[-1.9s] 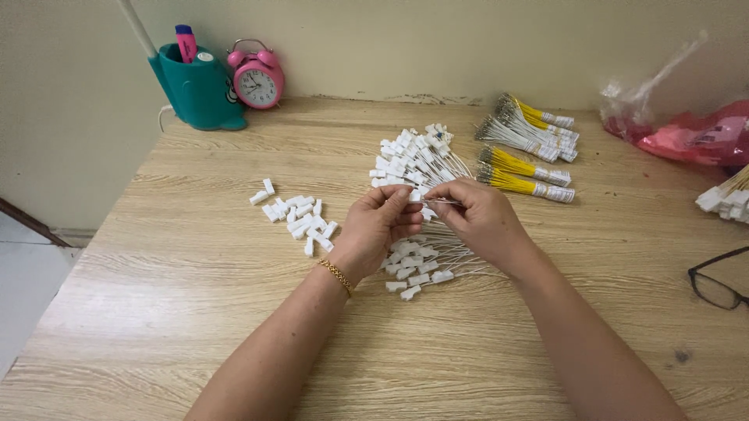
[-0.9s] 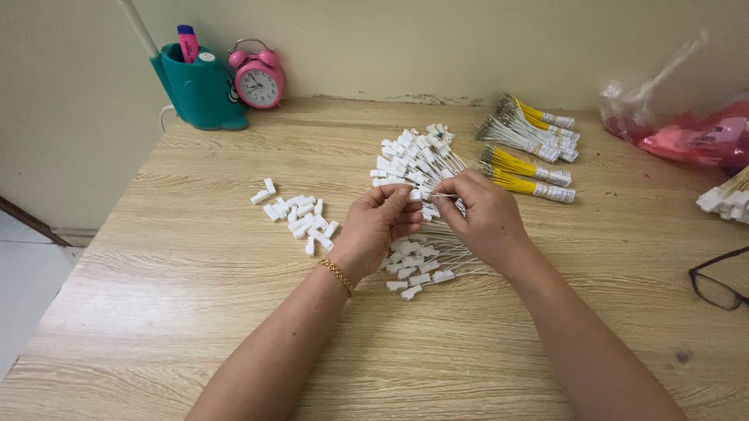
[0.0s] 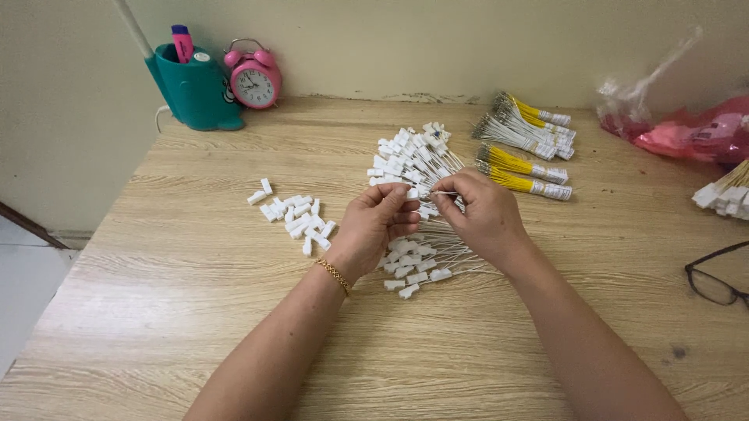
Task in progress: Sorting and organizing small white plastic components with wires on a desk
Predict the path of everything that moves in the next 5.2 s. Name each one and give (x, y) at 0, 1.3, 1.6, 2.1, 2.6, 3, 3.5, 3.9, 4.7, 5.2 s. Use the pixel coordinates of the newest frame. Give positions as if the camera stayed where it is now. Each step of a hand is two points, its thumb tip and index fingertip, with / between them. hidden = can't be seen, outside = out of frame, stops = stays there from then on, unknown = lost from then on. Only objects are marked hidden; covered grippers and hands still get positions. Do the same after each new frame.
left hand: (402, 188)/(407, 189) (403, 191)/(407, 190) (403, 190)/(407, 190) (405, 190)/(409, 190) (408, 192)/(408, 194) (364, 181)/(364, 166) (365, 210)/(377, 207) (363, 214)/(367, 207) (401, 197)/(412, 177) (417, 199)/(419, 193)

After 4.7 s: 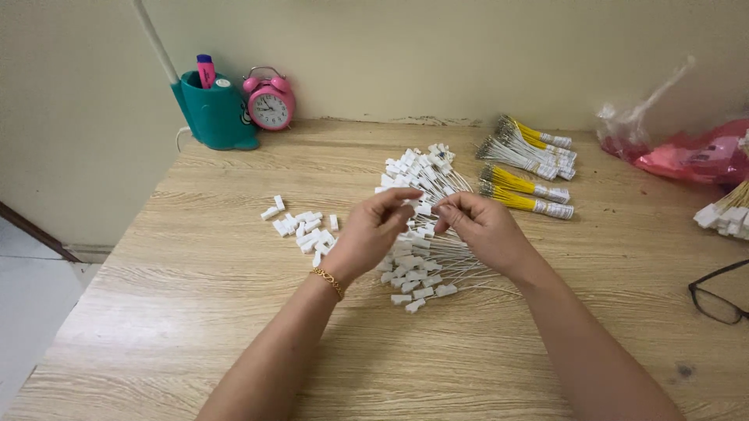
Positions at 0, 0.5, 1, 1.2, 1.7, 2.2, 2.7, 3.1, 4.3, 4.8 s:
left hand: (407, 213)/(418, 195) (423, 216)/(425, 210) (420, 214)/(422, 212) (420, 213)/(422, 212) (421, 213)/(423, 213) (422, 211)/(423, 218) (423, 210)/(424, 219) (423, 211)/(423, 219) (423, 212)/(423, 222) (425, 218)/(425, 220)
right hand: (441, 207)/(434, 215) (436, 215)/(432, 216) (439, 219)/(437, 217) stops

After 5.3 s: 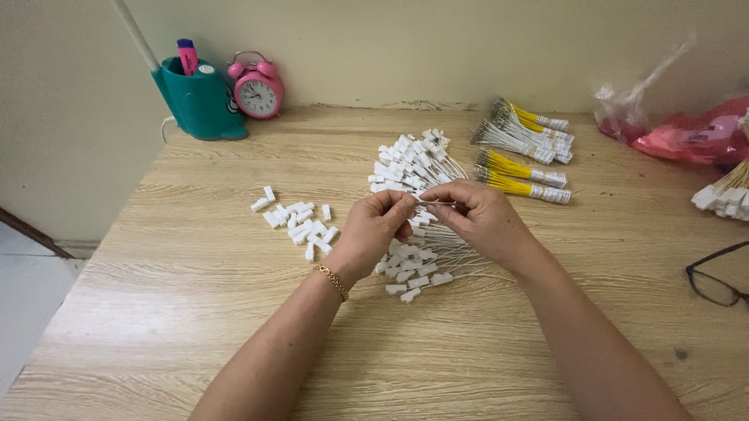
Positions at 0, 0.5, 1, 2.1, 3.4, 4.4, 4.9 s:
left hand: (413, 200)/(414, 207) (417, 199)/(417, 209) (414, 200)/(415, 202) (400, 205)/(406, 186) stops
right hand: (430, 207)/(422, 200) (433, 207)/(425, 201) (435, 205)/(429, 201) (439, 204)/(438, 200) (437, 204)/(438, 203) stops

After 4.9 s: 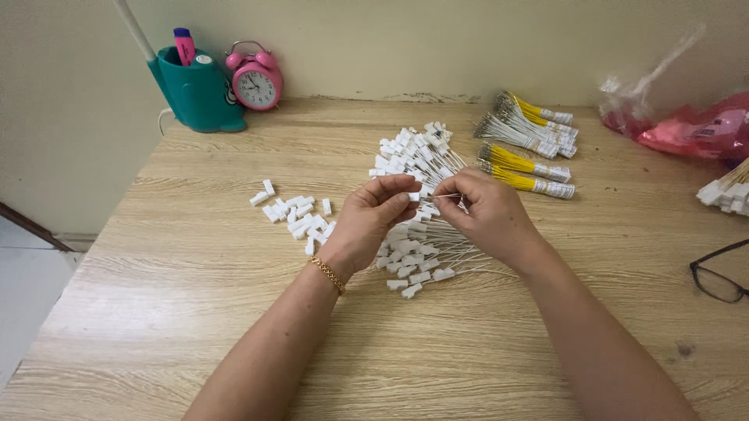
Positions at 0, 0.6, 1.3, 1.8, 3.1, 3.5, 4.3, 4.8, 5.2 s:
left hand: (407, 197)/(411, 179) (407, 197)/(406, 180) (408, 199)/(407, 184) (409, 198)/(408, 185) (405, 192)/(409, 187) (418, 199)/(422, 202) (418, 199)/(418, 210) stops

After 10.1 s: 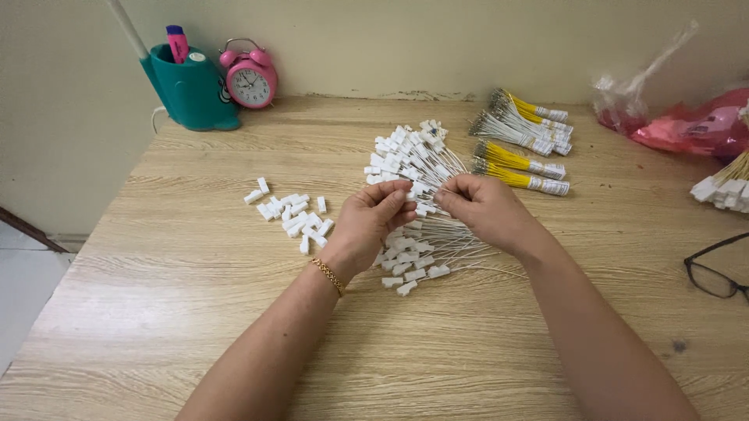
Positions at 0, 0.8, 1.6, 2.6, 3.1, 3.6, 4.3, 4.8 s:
left hand: (403, 193)/(409, 186) (410, 200)/(414, 189) (410, 200)/(413, 189) (407, 200)/(411, 189) (407, 202)/(411, 192) (407, 202)/(409, 191) (334, 254)/(340, 234) (349, 233)/(350, 222)
right hand: (441, 201)/(440, 208) (433, 207)/(432, 207) (430, 203)/(430, 201) (431, 201)/(431, 200) (428, 204)/(426, 201) (425, 204)/(424, 203) (442, 184)/(441, 179) (443, 181)/(450, 178)

